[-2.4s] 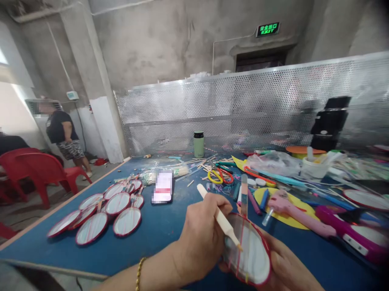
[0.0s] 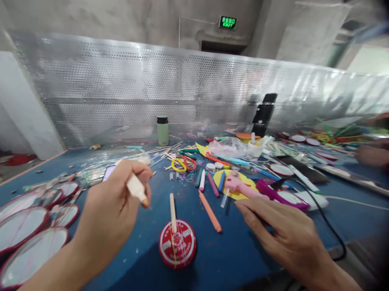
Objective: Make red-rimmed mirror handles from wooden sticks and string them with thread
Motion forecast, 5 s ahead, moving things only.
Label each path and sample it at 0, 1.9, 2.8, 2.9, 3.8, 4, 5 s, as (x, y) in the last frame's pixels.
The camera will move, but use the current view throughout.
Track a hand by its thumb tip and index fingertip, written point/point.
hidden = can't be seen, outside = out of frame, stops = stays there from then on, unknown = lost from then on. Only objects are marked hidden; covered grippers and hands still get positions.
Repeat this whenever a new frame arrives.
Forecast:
cream marker pen: (136, 188) hidden (63, 152) (57, 159) outside outside (15, 141)
green-handled pliers: (189, 151) (189, 151) (189, 151) (189, 151) (189, 151) (186, 148) (151, 165)
right hand: (246, 208)/(235, 208) (242, 190)/(245, 189) (181, 151)/(182, 146) (185, 147)/(186, 142) (185, 153)/(185, 151) (183, 147)/(185, 146) (156, 173)/(154, 170)

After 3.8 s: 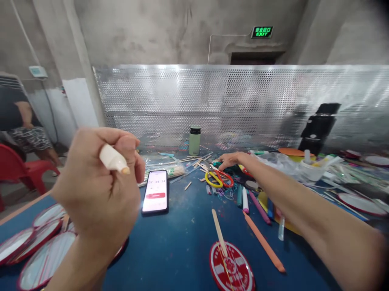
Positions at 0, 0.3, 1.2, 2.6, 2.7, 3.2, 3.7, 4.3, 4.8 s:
cream marker pen: (111, 157) (116, 159) (127, 156) (213, 209) (216, 213) (218, 218) (213, 212) (186, 185) (191, 188)
green-handled pliers: (218, 164) (219, 161) (186, 176) (230, 191) (229, 190) (231, 186) (233, 182) (216, 192) (212, 191)
short thin wooden stick: (188, 185) (188, 185) (188, 185) hidden hidden (225, 213) (221, 204) (190, 172) (192, 176)
left hand: (129, 139)/(134, 147) (135, 141)/(141, 148) (138, 149)/(145, 149) (208, 211)/(212, 212) (208, 215)/(213, 213) (206, 224)/(213, 221) (200, 216)/(210, 212) (186, 183)/(190, 183) (191, 185)/(194, 186)
right hand: (218, 167)/(219, 165) (218, 161)/(219, 160) (192, 185)/(190, 182) (241, 216)/(236, 212) (240, 215)/(234, 211) unknown

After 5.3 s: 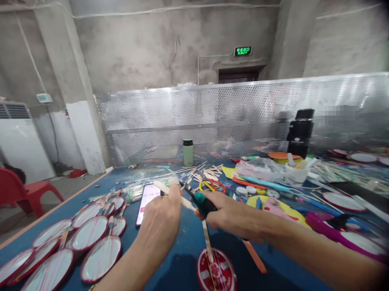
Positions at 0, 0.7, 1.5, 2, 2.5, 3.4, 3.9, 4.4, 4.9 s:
cream marker pen: (176, 196) (177, 197) (160, 183) (149, 173) (151, 174) (148, 173) (150, 174) (154, 176) (151, 174)
green-handled pliers: (201, 200) (201, 201) (206, 204) (201, 208) (200, 211) (200, 211) (200, 211) (199, 204) (198, 205)
short thin wooden stick: (182, 187) (182, 188) (185, 199) (175, 206) (172, 212) (172, 212) (174, 213) (174, 205) (173, 206)
left hand: (173, 195)/(179, 198) (174, 198)/(178, 199) (161, 185)/(166, 187) (149, 175)/(153, 176) (150, 176)/(156, 177) stops
right hand: (213, 228)/(200, 218) (216, 229)/(199, 218) (218, 224)/(212, 220) (197, 222)/(202, 222) (207, 221)/(208, 222) (208, 219)/(209, 222) (205, 222)/(208, 222) (196, 215)/(205, 212) (192, 213)/(205, 213)

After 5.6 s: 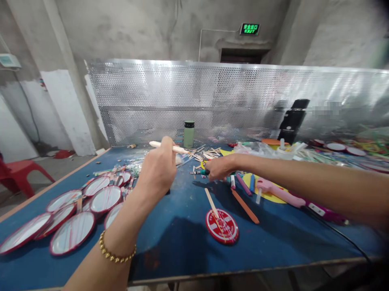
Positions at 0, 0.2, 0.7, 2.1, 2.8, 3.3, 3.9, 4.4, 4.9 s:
cream marker pen: (169, 147) (169, 150) (171, 150) (168, 149) (171, 152) (180, 161) (172, 154) (191, 166) (198, 176)
green-handled pliers: (208, 172) (204, 174) (200, 170) (207, 157) stops
short thin wooden stick: (194, 171) (192, 174) (188, 171) (186, 172) (193, 168) (200, 164) hidden hidden hidden
left hand: (172, 148)/(175, 152) (173, 149)/(175, 153) (175, 150)/(177, 153) (172, 149)/(174, 155) (175, 152)/(177, 158) (183, 160)/(183, 168) (176, 154)/(178, 160) (198, 167)/(196, 175) (200, 179)/(203, 184)
right hand: (211, 181)/(216, 182) (208, 182)/(214, 183) (206, 172)/(202, 170) (185, 183)/(186, 179) (201, 170)/(193, 174) (196, 173)/(193, 174) (200, 177)/(185, 172) (209, 181)/(198, 159) (212, 186)/(196, 161)

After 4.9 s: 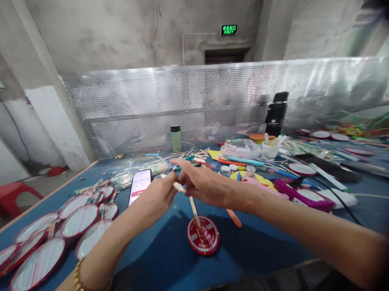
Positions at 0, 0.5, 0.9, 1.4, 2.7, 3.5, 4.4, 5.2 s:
cream marker pen: (174, 184) (177, 188) (178, 190) hidden (172, 184) stops
pink hot glue gun: (250, 179) (250, 179) (250, 179) (250, 179) (265, 162) (214, 175) (210, 178) (211, 179)
left hand: (175, 187)/(180, 191) (176, 190)/(180, 193) (183, 193)/(185, 198) unknown
right hand: (189, 192)/(169, 168) (190, 195)/(172, 169) (195, 197)/(177, 173) (348, 157)/(341, 164) (266, 167)/(258, 174) (212, 181)/(216, 192) (210, 183)/(215, 194) (211, 184)/(214, 195)

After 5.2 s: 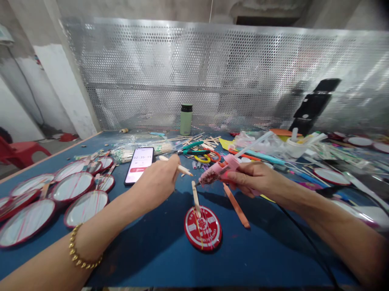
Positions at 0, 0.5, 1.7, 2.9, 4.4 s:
cream marker pen: (177, 166) (177, 167) (183, 179) (185, 181) (177, 168)
pink hot glue gun: (224, 168) (233, 162) (257, 158) (258, 158) (269, 148)
left hand: (176, 168)/(177, 173) (176, 170)/(178, 175) (184, 182)/(185, 185) (185, 183)/(187, 188) (181, 170)/(182, 176)
right hand: (223, 175)/(224, 187) (231, 166)/(229, 180) (254, 160)/(248, 177) (255, 161)/(242, 172) (264, 152)/(254, 165)

